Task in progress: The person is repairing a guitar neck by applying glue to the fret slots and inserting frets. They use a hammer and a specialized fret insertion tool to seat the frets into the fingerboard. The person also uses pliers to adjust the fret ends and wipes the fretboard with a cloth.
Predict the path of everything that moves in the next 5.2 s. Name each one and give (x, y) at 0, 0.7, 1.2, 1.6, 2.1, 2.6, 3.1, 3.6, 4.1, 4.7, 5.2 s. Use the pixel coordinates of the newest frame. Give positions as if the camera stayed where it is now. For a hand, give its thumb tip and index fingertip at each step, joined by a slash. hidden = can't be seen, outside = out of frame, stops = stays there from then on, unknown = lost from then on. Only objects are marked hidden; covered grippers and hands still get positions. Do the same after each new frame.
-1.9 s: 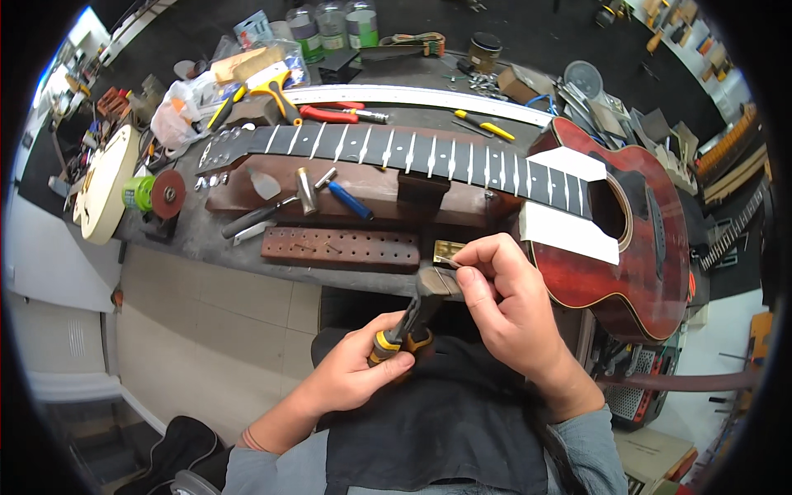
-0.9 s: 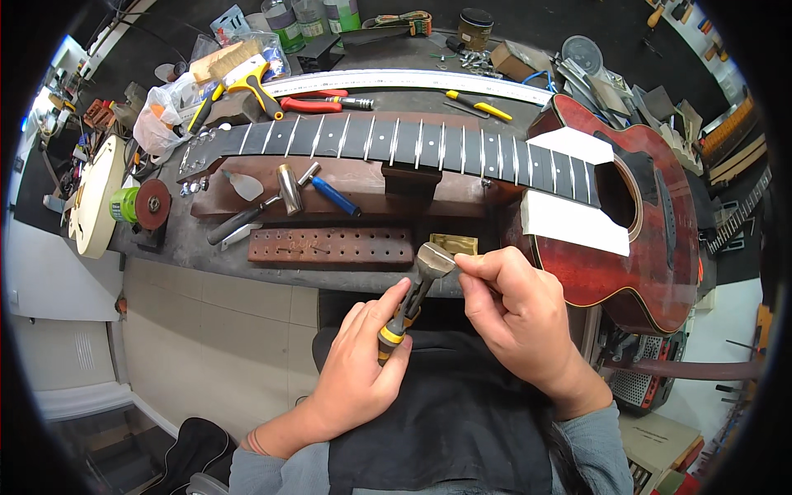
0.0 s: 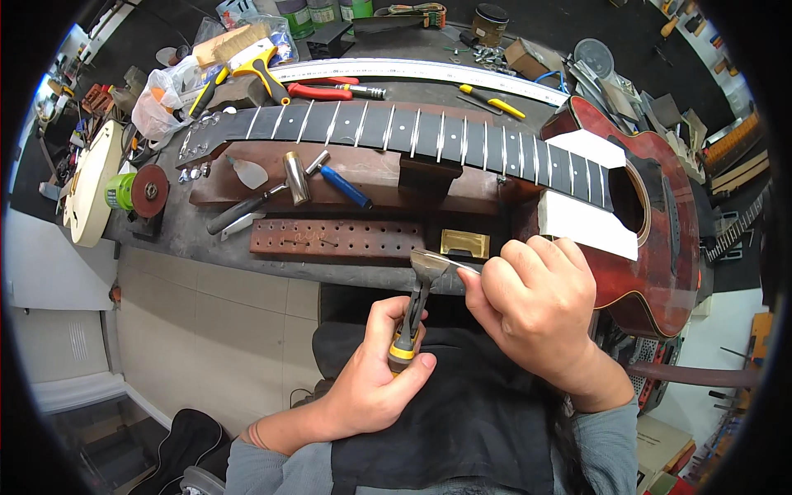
yellow and gray handled end-cutting pliers: (411, 322) (414, 326) (415, 337) (403, 322) (408, 321) (406, 321) (405, 324) (395, 321) (267, 320) (188, 216) (187, 234)
short curved metal fret wire: (460, 265) (464, 266) (501, 255) (458, 264) (460, 264) (466, 267) (456, 266) (450, 261) (472, 254) (500, 249) (461, 265)
left hand: (430, 358)/(418, 310) (434, 375)/(432, 318) (423, 399)/(451, 296) (404, 370)/(419, 269) (411, 368)/(417, 282) (420, 360)/(417, 285) (420, 361)/(414, 286) (411, 368)/(406, 280) (290, 351)/(264, 275) (195, 228)/(176, 207) (421, 293)/(439, 269)
right hand: (470, 274)/(505, 292) (468, 284)/(495, 277) (489, 278)/(497, 264) (484, 286)/(478, 263) (483, 285)/(471, 263) (475, 279)/(508, 293) (468, 274)/(500, 298) (469, 280)/(486, 269) (490, 274)/(510, 281) (515, 272)/(537, 278) (476, 288)/(501, 298)

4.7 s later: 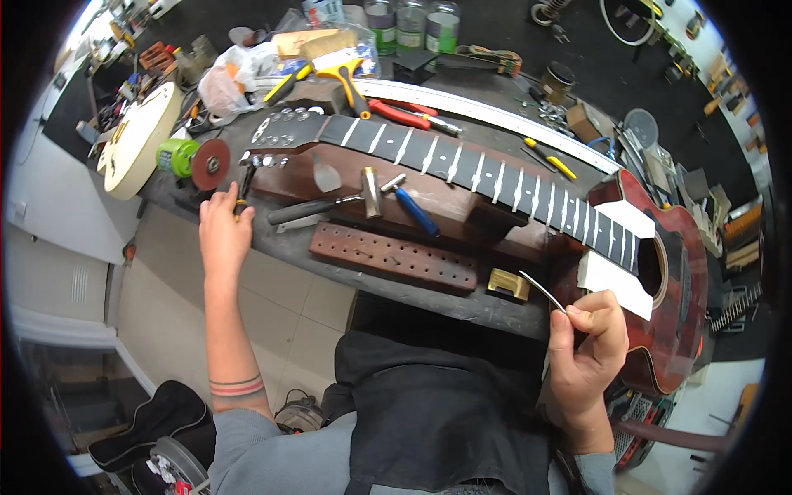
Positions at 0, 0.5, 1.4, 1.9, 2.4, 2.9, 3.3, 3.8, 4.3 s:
yellow and gray handled end-cutting pliers: (241, 198) (242, 216) stops
short curved metal fret wire: (546, 293) (518, 301) (573, 342) (611, 240) (606, 238) stops
left hand: (248, 212)/(232, 186) (486, 318)/(500, 302) (560, 349)/(567, 360) (529, 360)/(542, 350) (513, 376)/(534, 358) stops
right hand: (553, 314)/(573, 321) (523, 323)/(546, 333) (552, 381)/(580, 298) (612, 283)/(618, 221) stops

